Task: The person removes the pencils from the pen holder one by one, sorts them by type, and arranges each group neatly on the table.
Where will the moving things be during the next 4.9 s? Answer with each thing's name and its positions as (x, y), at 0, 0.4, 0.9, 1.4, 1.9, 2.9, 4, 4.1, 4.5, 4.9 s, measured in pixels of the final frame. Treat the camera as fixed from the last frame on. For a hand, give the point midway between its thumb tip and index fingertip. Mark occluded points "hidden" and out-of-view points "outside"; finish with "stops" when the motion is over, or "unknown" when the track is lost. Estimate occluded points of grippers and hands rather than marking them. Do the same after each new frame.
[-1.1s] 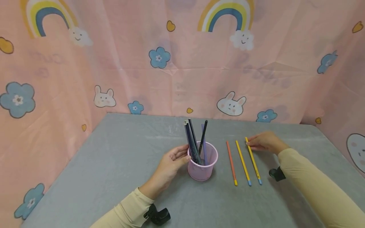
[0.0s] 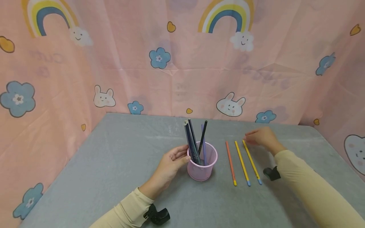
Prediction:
purple pencil with orange eraser: (204, 146) (204, 146) (204, 146) (204, 146) (204, 146) (204, 147) (212, 138) (213, 137) (216, 131) (222, 124)
right hand: (249, 137) (239, 130) (226, 131) (220, 131) (216, 131) (208, 130) (219, 118) (219, 117) (224, 109) (231, 102)

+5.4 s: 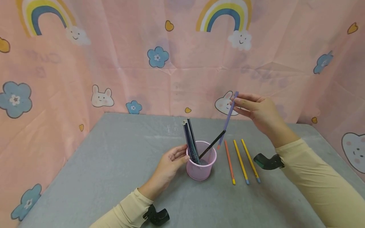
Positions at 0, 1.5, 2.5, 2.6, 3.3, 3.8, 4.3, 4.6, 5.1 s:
purple pencil with orange eraser: (228, 120) (249, 139) (263, 147) (263, 148) (264, 156) (265, 160) (263, 160) stops
right hand: (238, 99) (253, 116) (263, 124) (264, 125) (262, 132) (261, 137) (258, 139) (257, 140) (255, 142)

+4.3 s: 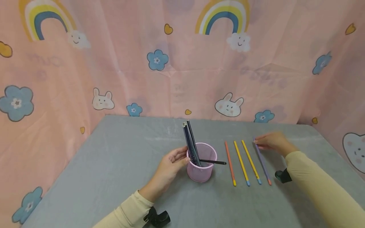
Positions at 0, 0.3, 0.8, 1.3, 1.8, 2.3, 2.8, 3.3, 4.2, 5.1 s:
black pencil with gold ferrule: (210, 161) (210, 161) (210, 161) (210, 161) (210, 161) (210, 161) (210, 161) (210, 161) (212, 160) (218, 147)
right hand: (258, 140) (257, 141) (255, 143) (254, 137) (239, 142) (233, 150) (228, 157) (224, 159) (219, 158) (227, 137)

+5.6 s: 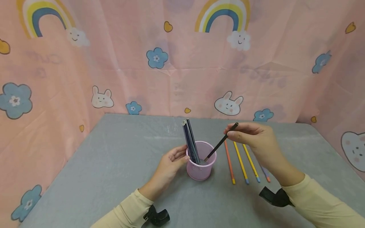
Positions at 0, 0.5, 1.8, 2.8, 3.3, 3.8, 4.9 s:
black pencil with gold ferrule: (221, 142) (226, 135) (259, 133) (278, 145) (277, 150) (273, 156) (267, 160)
right hand: (232, 132) (238, 123) (272, 112) (277, 123) (270, 127) (268, 134) (265, 142)

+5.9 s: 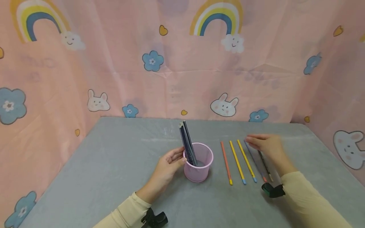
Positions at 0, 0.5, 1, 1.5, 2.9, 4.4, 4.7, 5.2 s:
left hand: (191, 153) (191, 152) (191, 153) (191, 153) (190, 152) (189, 150) (189, 143) (190, 141)
right hand: (250, 136) (230, 143) (217, 148) (214, 152) stops

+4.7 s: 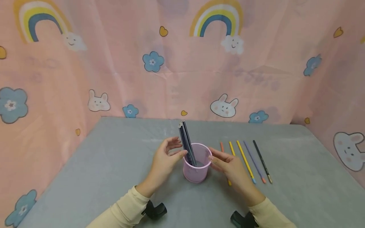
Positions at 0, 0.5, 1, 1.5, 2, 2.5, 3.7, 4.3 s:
dark blue pencil with white eraser: hidden hidden (184, 146) (183, 142) (173, 128) (169, 128) (169, 155) (167, 157)
left hand: (188, 144) (189, 141) (190, 140) (188, 133) (176, 118) (172, 117) (176, 137) (175, 142)

